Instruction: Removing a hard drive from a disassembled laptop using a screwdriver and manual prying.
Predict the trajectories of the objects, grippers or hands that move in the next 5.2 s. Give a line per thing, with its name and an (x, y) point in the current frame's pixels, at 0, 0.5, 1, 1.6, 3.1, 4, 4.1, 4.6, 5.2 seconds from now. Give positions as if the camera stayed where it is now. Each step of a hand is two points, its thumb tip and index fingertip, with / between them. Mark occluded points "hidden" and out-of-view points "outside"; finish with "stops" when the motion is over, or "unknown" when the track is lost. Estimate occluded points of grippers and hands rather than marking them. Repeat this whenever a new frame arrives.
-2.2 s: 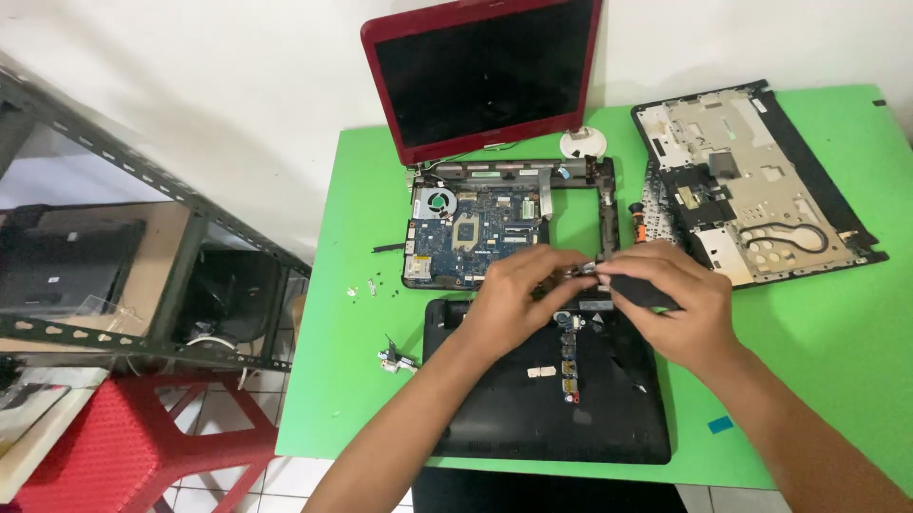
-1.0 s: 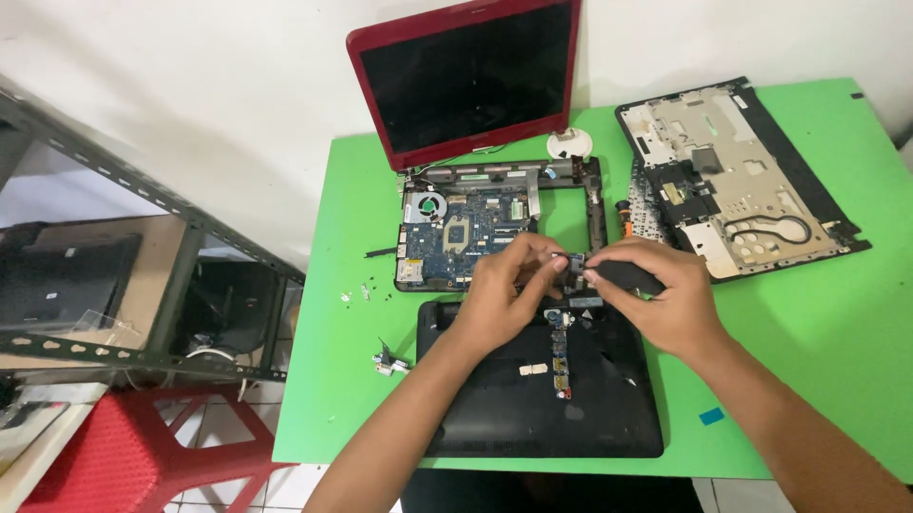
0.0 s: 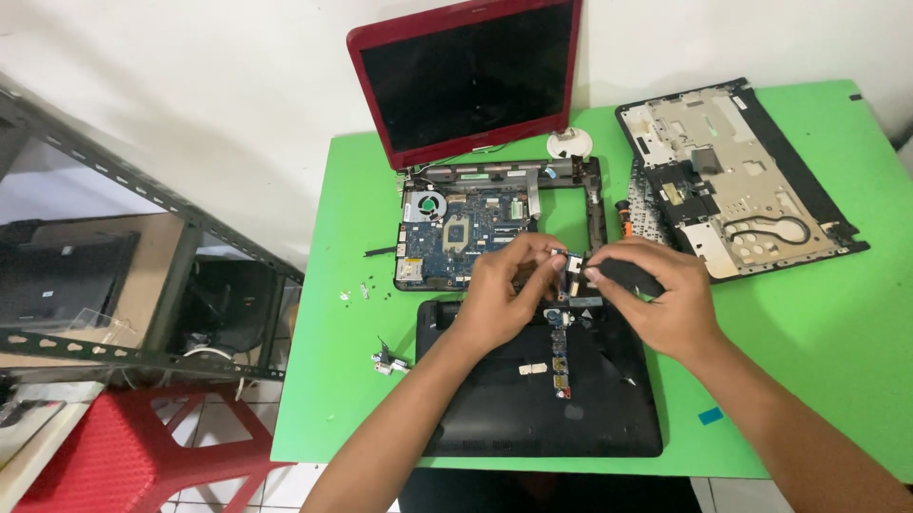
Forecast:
black-handled screwdriver: (625, 275) (620, 274) (620, 273) (624, 273) (627, 282) (628, 259) (637, 254) (618, 286) (621, 285)
small circuit board with metal ports: (573, 271) (574, 271) (574, 272) (577, 266) (584, 268) (587, 262) (592, 266) (570, 267) (576, 269)
left hand: (558, 262)/(565, 249) (559, 263)/(565, 250) (561, 264)/(568, 252) (560, 262)/(566, 252) (564, 271)/(572, 265) (575, 276)/(591, 270) (586, 285)/(594, 270) (564, 269)/(569, 261) (569, 282)/(561, 285)
right hand: (592, 271)/(588, 261) (594, 272)/(586, 261) (591, 271)/(586, 262) (592, 267)/(592, 257) (597, 261)/(601, 259) (597, 259)/(593, 251) (606, 252)/(606, 244) (589, 271)/(586, 262) (591, 266)/(596, 254)

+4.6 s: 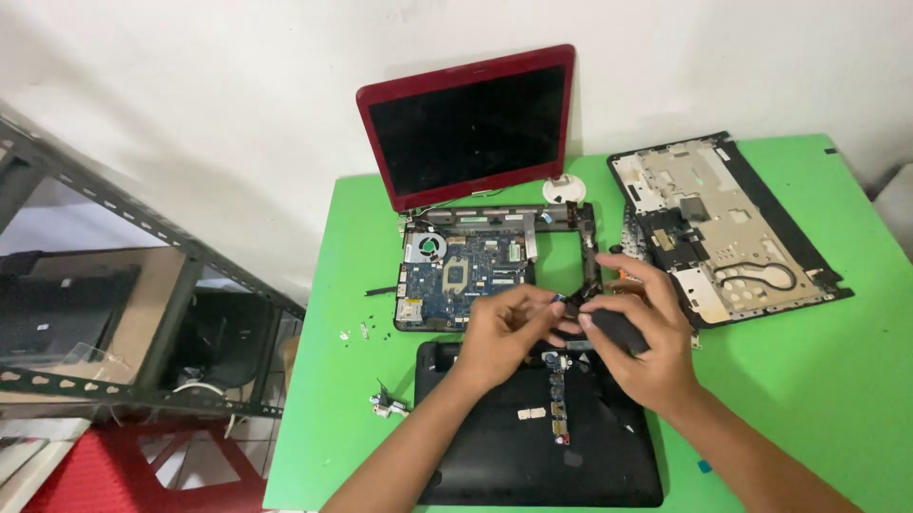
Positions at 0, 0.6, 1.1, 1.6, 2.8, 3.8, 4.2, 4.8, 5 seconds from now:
black-handled screwdriver: (615, 328) (617, 326) (601, 329) (614, 323) (610, 329) (630, 311) (634, 305) (650, 287) (656, 289)
small circuit board with metal ports: (568, 308) (574, 310) (571, 302) (573, 294) (579, 306) (584, 300) (586, 302) (590, 303) (581, 293)
left hand: (562, 309)/(566, 300) (566, 322)/(559, 325) (567, 314)/(568, 310) (562, 308)/(563, 299) (569, 322)/(574, 311) (569, 320)/(577, 310) (568, 322)/(574, 313) (569, 323)/(573, 310) (561, 312)/(565, 299)
right hand: (586, 312)/(584, 304) (588, 307)/(592, 295) (582, 308)/(579, 309) (591, 307)/(595, 298) (591, 306)/(592, 307) (603, 291)/(610, 292) (600, 298)/(602, 271) (620, 283)/(618, 275) (621, 280)/(623, 272)

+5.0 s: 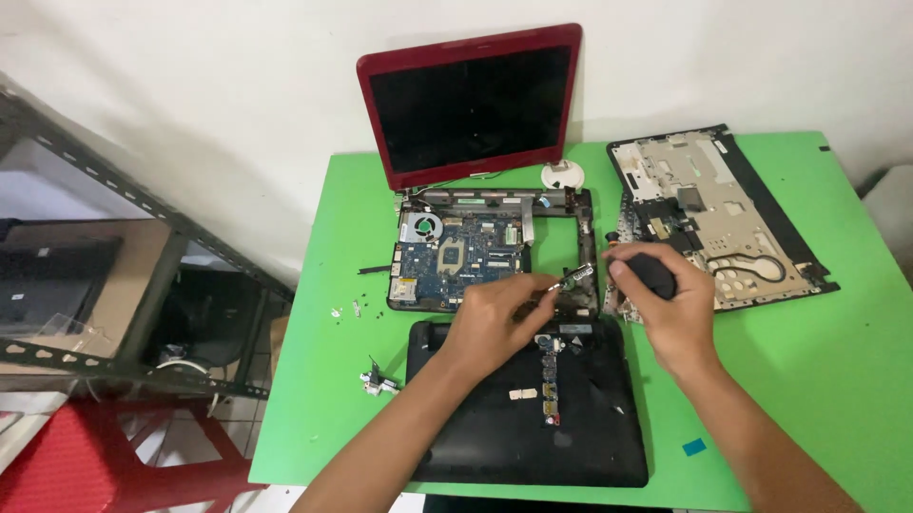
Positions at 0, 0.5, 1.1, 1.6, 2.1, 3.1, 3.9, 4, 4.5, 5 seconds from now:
black-handled screwdriver: (649, 275) (640, 284) (623, 303) (603, 315) (613, 306) (608, 311) (622, 312) (633, 307) (624, 305) (625, 300)
small circuit board with metal ports: (575, 276) (583, 276) (557, 277) (565, 290) (567, 294) (567, 290) stops
left hand: (554, 295)/(559, 283) (567, 301)/(567, 282) (566, 302)/(550, 270) (571, 319)/(560, 286) (579, 323)/(564, 291) (569, 309)/(567, 284) (561, 301)/(562, 288) stops
right hand: (615, 265)/(618, 257) (602, 275)/(607, 272) (591, 282)/(595, 280) (575, 294)/(575, 290) (585, 285)/(583, 278) (582, 288)/(580, 283) (591, 289)/(592, 284) (605, 282)/(604, 280) (595, 282)/(596, 280) (596, 278)/(597, 275)

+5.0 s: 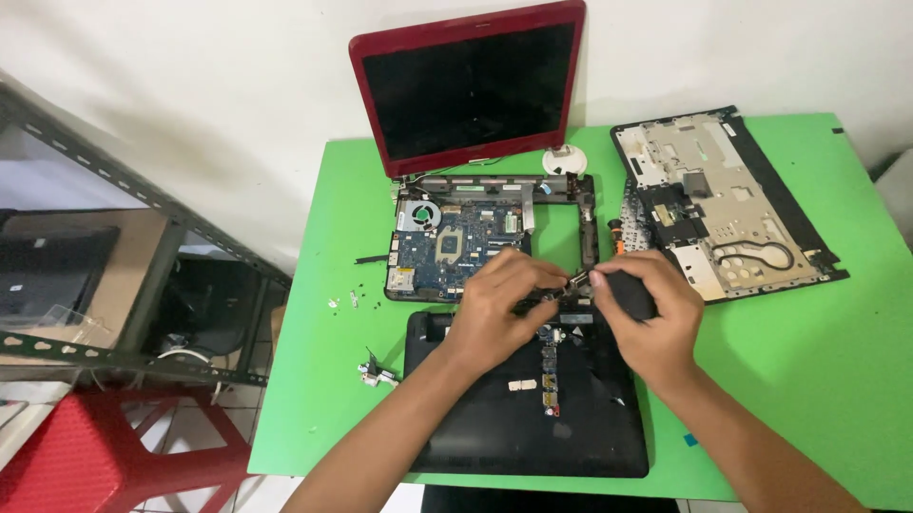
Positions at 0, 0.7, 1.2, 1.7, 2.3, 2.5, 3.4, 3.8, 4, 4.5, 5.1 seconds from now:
black-handled screwdriver: (628, 294) (615, 313) (603, 318) (609, 315) (609, 308) (611, 305) (622, 297) (610, 307) stops
small circuit board with metal ports: (573, 282) (564, 291) (555, 297) (557, 296) (563, 303) (569, 304) (575, 280) (569, 275) (569, 274) (560, 275) (560, 276)
left hand: (559, 293)/(567, 285) (553, 289)/(565, 282) (546, 279)/(560, 282) (547, 281)/(561, 287) (555, 297)/(566, 271) (561, 306)/(565, 274) (576, 309)/(578, 271) (566, 305)/(568, 265) (567, 304)/(569, 266) (554, 279)/(555, 274) (555, 288)/(554, 269)
right hand: (598, 271)/(599, 268) (582, 294)/(588, 282) (573, 296)/(568, 293) (577, 299)/(571, 299) (579, 293)/(572, 289) (580, 294)/(572, 291) (591, 274)/(590, 269) (581, 287)/(578, 282) stops

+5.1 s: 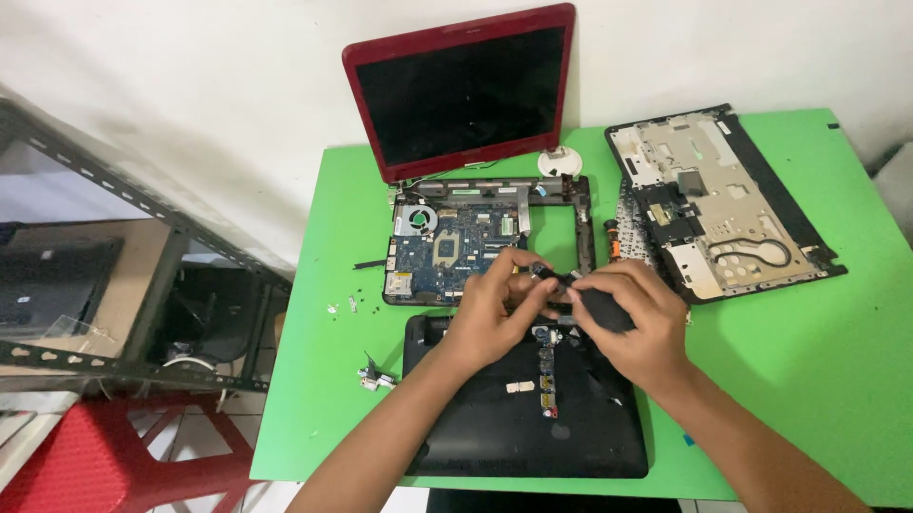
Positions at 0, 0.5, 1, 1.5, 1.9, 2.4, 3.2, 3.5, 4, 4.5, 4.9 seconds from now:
black-handled screwdriver: (603, 309) (610, 304) (606, 307) (600, 310) (623, 299) (627, 293) (604, 304) (613, 303) (601, 302) (603, 302) (610, 296)
left hand: (551, 289)/(549, 270) (553, 292)/(557, 270) (552, 290)/(556, 270) (551, 289)/(556, 269) (549, 288)/(567, 282) (571, 301)/(567, 259) (566, 298)/(557, 271) (568, 307)/(559, 282) (560, 301)/(552, 272) (561, 301)/(554, 267) (561, 301)/(560, 260)
right hand: (577, 286)/(575, 283) (585, 279)/(583, 277) (578, 285)/(578, 279) (577, 289)/(575, 286) (586, 277)/(589, 275) (591, 275)/(595, 275) (574, 284)/(574, 279) (583, 282)/(584, 278) (573, 287)/(573, 282) (574, 285)/(574, 280) (580, 279)/(578, 274)

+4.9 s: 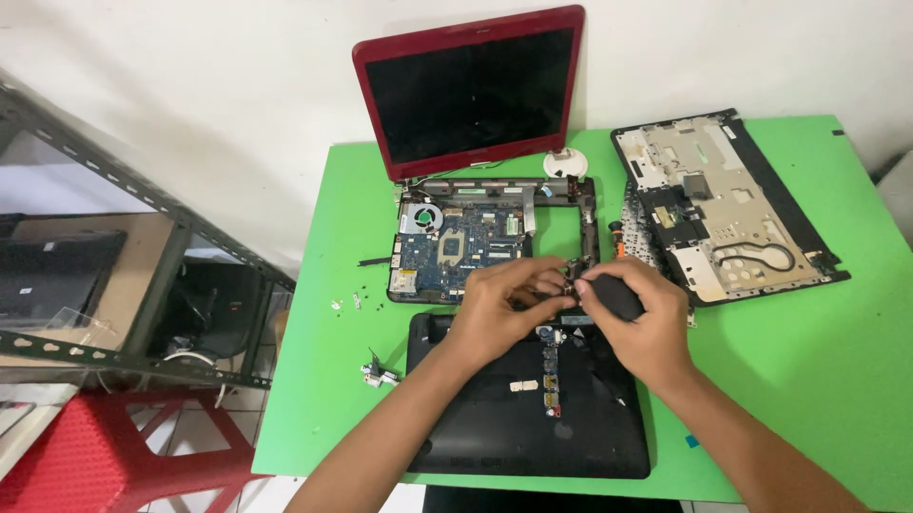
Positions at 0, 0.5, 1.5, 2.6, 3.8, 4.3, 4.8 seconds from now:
black-handled screwdriver: (615, 296) (611, 295) (608, 302) (592, 312) (606, 301) (612, 296) (621, 295)
small circuit board with metal ports: (575, 271) (571, 269) (565, 269) (552, 268) (564, 275) stops
left hand: (566, 301)/(566, 259) (564, 299)/(560, 257) (564, 301)/(555, 253) (549, 277)/(544, 265) (562, 290)/(560, 267) (559, 282)/(563, 255) (563, 285)/(565, 259)
right hand: (585, 279)/(584, 274) (581, 281)/(582, 272) (583, 287)/(577, 276) (564, 304)/(563, 287) (583, 285)/(581, 277) (588, 279)/(585, 271) (597, 277)/(593, 269)

